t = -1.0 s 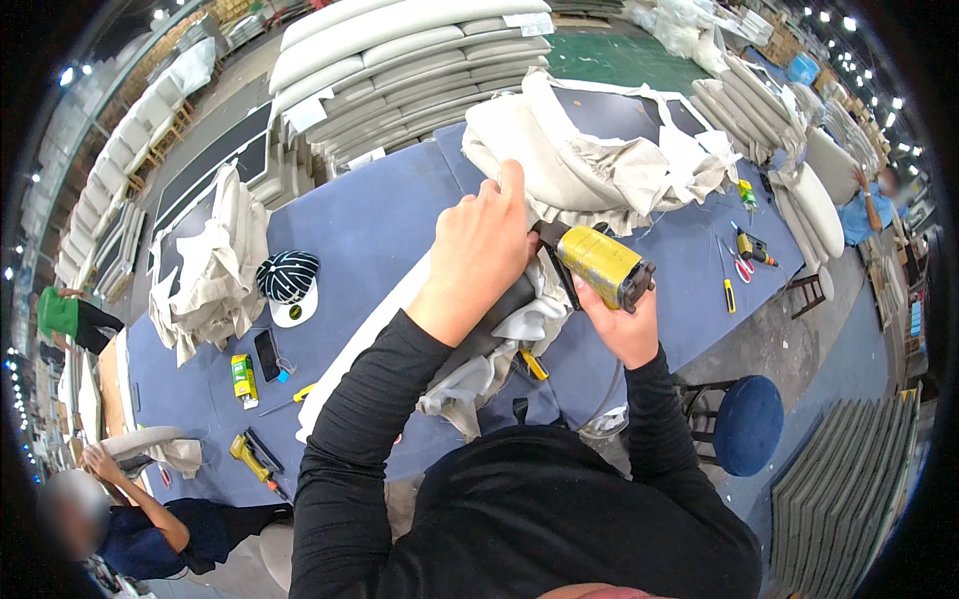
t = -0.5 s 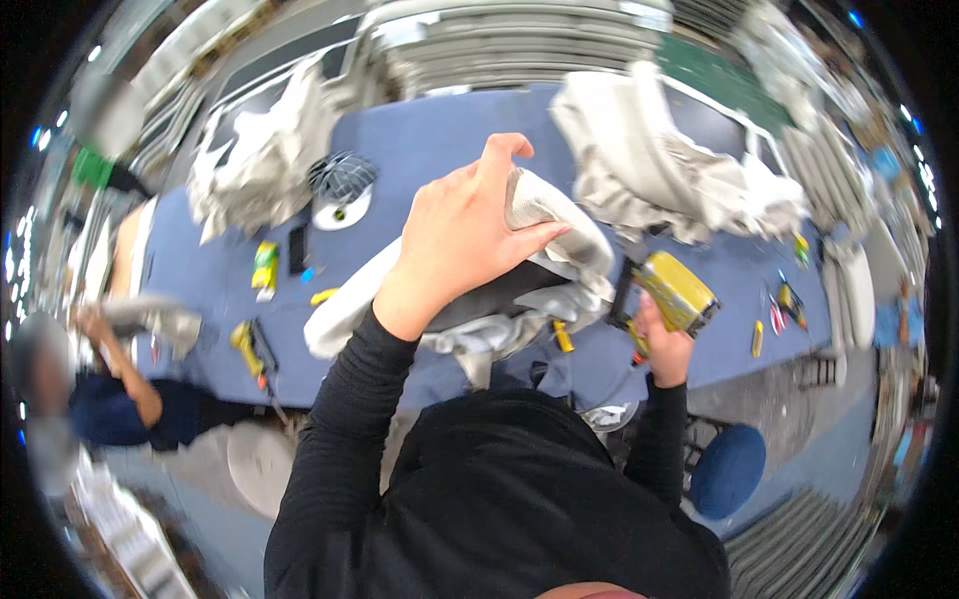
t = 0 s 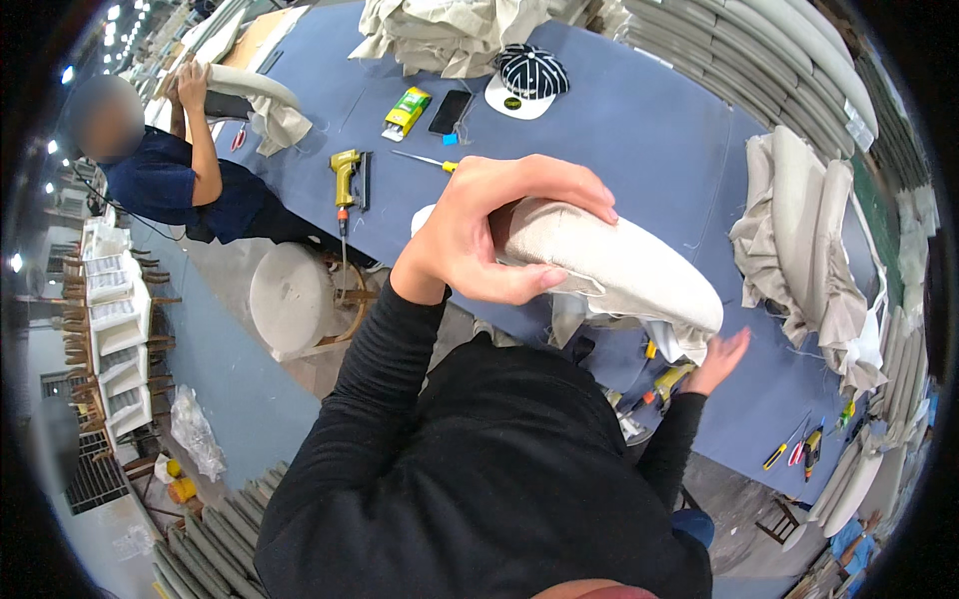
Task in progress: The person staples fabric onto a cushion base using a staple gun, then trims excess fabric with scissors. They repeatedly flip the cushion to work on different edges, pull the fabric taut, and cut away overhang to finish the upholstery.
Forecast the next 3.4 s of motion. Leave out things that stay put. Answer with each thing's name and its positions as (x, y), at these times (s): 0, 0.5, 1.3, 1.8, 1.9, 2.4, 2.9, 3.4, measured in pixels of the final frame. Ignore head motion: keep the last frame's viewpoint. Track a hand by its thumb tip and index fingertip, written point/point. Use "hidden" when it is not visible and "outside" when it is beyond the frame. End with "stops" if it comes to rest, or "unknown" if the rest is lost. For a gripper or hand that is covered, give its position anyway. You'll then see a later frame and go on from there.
beige fabric-covered cushion: (599, 270) (559, 320) (575, 287) (587, 286) (589, 287) (611, 290) (632, 308) (595, 215)
left hand: (554, 270)/(592, 198) (523, 404)/(571, 308) (559, 377)/(611, 341) (548, 322)/(611, 320) (541, 330)/(614, 322) (577, 370)/(668, 303) (498, 296)/(509, 253) (581, 244)/(569, 162)
right hand: (718, 337)/(742, 327) (653, 270)/(633, 245) (691, 219)/(651, 209) (705, 228)/(662, 216) (706, 231)/(663, 216) (712, 246)/(672, 227) (781, 318)/(790, 308) (744, 293)/(753, 285)

